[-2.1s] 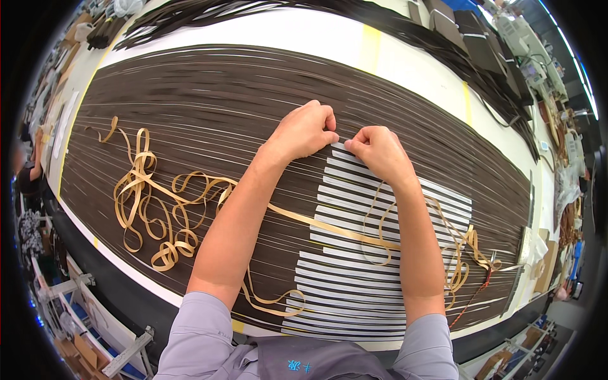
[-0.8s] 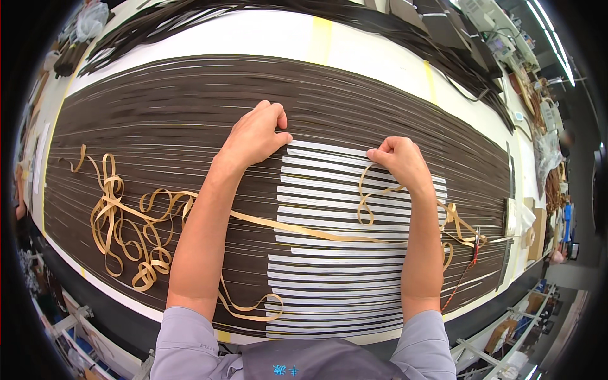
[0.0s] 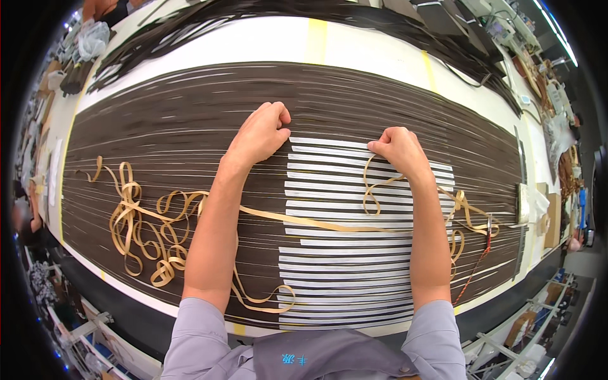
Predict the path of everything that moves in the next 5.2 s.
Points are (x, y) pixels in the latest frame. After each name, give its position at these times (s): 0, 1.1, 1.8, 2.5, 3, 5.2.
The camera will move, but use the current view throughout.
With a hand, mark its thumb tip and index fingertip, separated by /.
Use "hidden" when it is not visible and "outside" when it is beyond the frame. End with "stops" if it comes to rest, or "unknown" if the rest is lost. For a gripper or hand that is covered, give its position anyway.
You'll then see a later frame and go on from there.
long tape with tan backing paper: (372, 150) (432, 157) (425, 157) (431, 159) (448, 161) (490, 170)
left hand: (289, 133)/(283, 126) (345, 170)/(361, 151) (403, 207)/(420, 196) (373, 172)/(382, 154) (394, 174)/(398, 161) (423, 170)/(432, 157)
right hand: (370, 146)/(382, 153) (430, 153)/(440, 162) (427, 157)/(437, 164) (432, 159)/(441, 165) (446, 161)/(456, 167) (503, 194)/(508, 196)

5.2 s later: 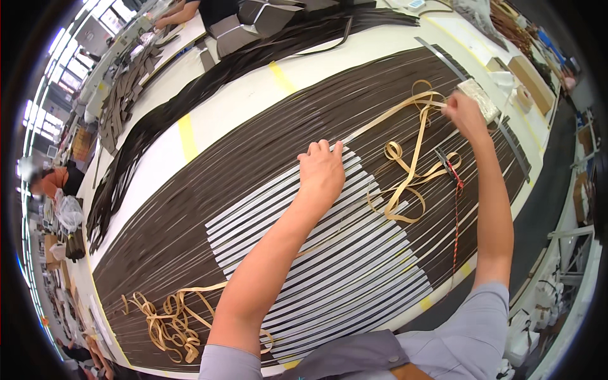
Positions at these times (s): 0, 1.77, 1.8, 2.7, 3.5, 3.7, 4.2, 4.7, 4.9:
red-handled thread snips: (448, 166) (361, 138) (362, 137) (433, 182) stops
long tape with tan backing paper: (399, 108) (372, 133) (372, 133) (372, 133) (391, 138) (352, 240) (316, 337) (295, 310) (292, 310)
right hand: (446, 112)/(455, 110) (362, 140)/(374, 142) (363, 140)/(374, 141) (311, 186)/(316, 155) (388, 129)/(391, 128) (370, 173)/(375, 175) (362, 226)/(361, 219) (342, 246)/(340, 230) (344, 242)/(343, 231)

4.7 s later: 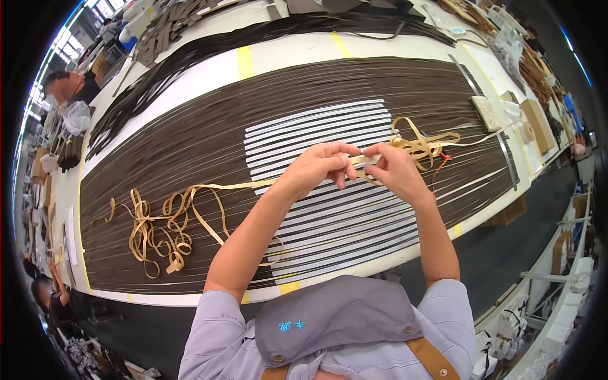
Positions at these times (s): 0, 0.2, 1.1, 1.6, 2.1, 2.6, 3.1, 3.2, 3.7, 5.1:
long tape with tan backing paper: (361, 160) (355, 163) (404, 159) (387, 196) (259, 209) (252, 170) (241, 113) (236, 115) (232, 119) (232, 119)
left hand: (347, 156)/(358, 155) (339, 165)/(348, 163) (348, 172)/(353, 172) (275, 244)/(282, 244) (278, 219)/(278, 206) (283, 172)/(283, 175) (245, 127)/(246, 126) (247, 128)/(246, 126) (241, 127)/(242, 125) (241, 126)/(243, 126)
right hand: (368, 168)/(368, 156) (370, 165)/(370, 157) (351, 174)/(354, 163) (478, 148)/(469, 151) (331, 187)/(337, 192) (300, 166)/(308, 166) (266, 113)/(274, 114) (263, 115)/(271, 117) (259, 121)/(269, 123) (258, 123)/(268, 124)

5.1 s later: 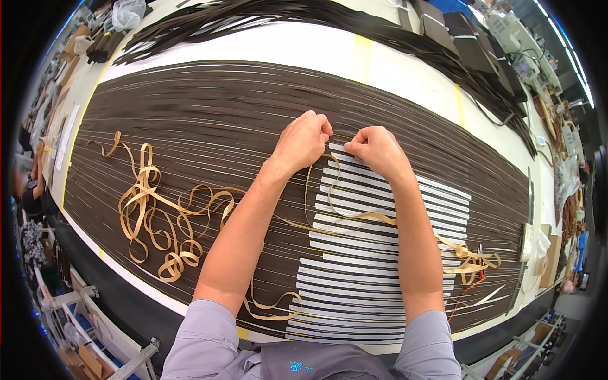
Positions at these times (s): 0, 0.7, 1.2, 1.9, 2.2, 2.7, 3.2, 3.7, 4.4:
long tape with tan backing paper: (341, 148) (385, 159) (398, 164) (396, 164) (396, 164) (392, 162) (398, 163) (445, 176) (440, 180)
left hand: (324, 135)/(325, 135) (331, 141)/(324, 136) (328, 142)/(322, 135) (328, 142)/(322, 136) (328, 142)/(322, 136) (323, 136)/(320, 130) (383, 184)/(394, 171) stops
right hand: (347, 146)/(356, 153) (393, 159)/(402, 165) (404, 163)/(411, 169) (402, 163)/(411, 169) (402, 163)/(411, 169) (400, 161)/(413, 165) (398, 162)/(411, 164) (447, 176)/(453, 185) (443, 180)/(451, 188)

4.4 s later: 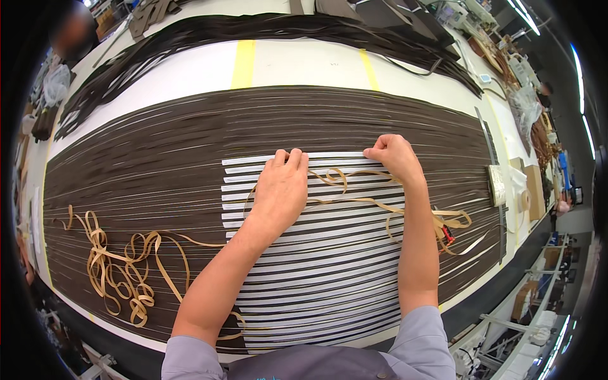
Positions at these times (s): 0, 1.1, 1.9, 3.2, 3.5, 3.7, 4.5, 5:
long tape with tan backing paper: (359, 155) (363, 154) (407, 155) (422, 153) (424, 154) (406, 182) (406, 182) (345, 184)
left hand: (295, 179)/(300, 160) (348, 177)/(357, 159) (348, 174)/(356, 154) (379, 169)/(389, 151) (377, 168)/(386, 152) (373, 165)/(382, 149) (283, 192)/(286, 171) (316, 198)/(316, 193)
right hand: (366, 153)/(378, 158) (364, 154)/(375, 158) (413, 154)/(422, 159) (435, 151)/(442, 154) (440, 151)/(449, 152) (415, 143)/(432, 139) (453, 215)/(455, 215) (444, 239)/(447, 239)

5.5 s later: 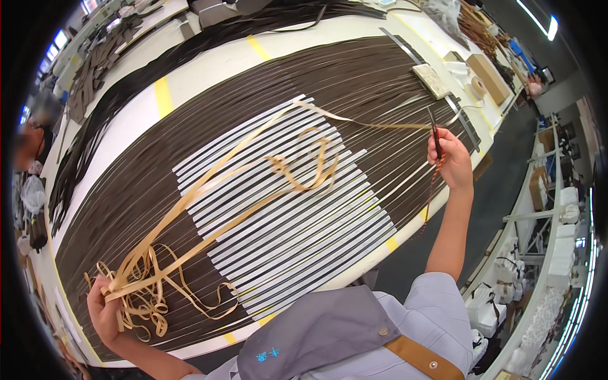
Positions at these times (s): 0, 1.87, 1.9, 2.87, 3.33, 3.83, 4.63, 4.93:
red-handled thread snips: (435, 138) (315, 96) (315, 95) (317, 98) (403, 141) (408, 150) stops
long tape with tan backing paper: (195, 190) (98, 230) (99, 230) (86, 254) (167, 235) (285, 163) (249, 164) (233, 162)
right hand: (441, 139)/(432, 133) (315, 102)/(325, 102) (315, 102)/(325, 102) (319, 106)/(330, 107) (402, 146)/(410, 141) (298, 152)/(291, 149) (256, 163)/(256, 161) (252, 168)/(256, 166)

